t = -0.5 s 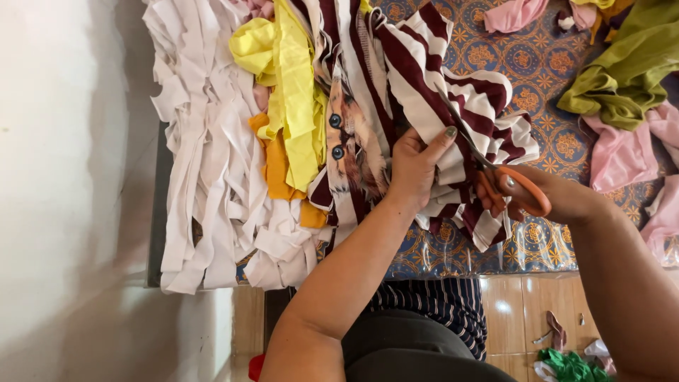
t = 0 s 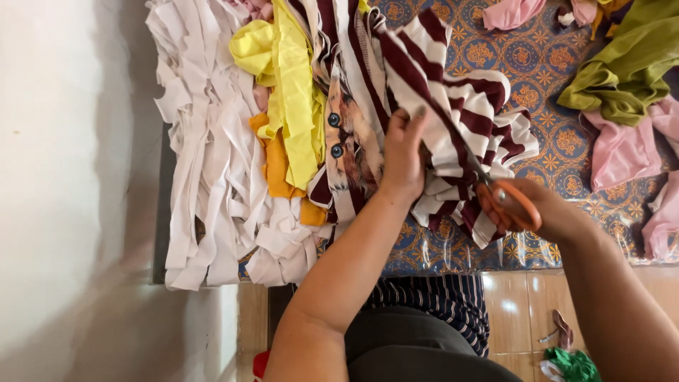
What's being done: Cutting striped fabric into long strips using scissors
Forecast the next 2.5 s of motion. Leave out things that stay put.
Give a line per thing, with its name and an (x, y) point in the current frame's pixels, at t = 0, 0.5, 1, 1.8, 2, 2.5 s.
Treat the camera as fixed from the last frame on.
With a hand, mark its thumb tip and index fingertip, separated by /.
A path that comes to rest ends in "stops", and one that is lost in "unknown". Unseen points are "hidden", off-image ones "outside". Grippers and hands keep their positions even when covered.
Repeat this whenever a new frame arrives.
orange-handled scissors: (487, 181) (502, 238) (486, 230) (490, 237) (488, 234) (480, 238)
maroon and white striped fabric piece: (450, 119) (470, 155) (488, 154) (497, 153) (498, 155) (495, 159)
left hand: (425, 116)/(408, 112) (456, 92)/(446, 79) (436, 121)/(426, 126) (465, 185)/(444, 152) (469, 195)/(449, 157) (469, 192)/(440, 159)
right hand: (495, 198)/(489, 211) (512, 263)/(497, 272) (499, 238)/(478, 261) (506, 253)/(471, 259) (505, 248)/(469, 257) (485, 255)/(469, 259)

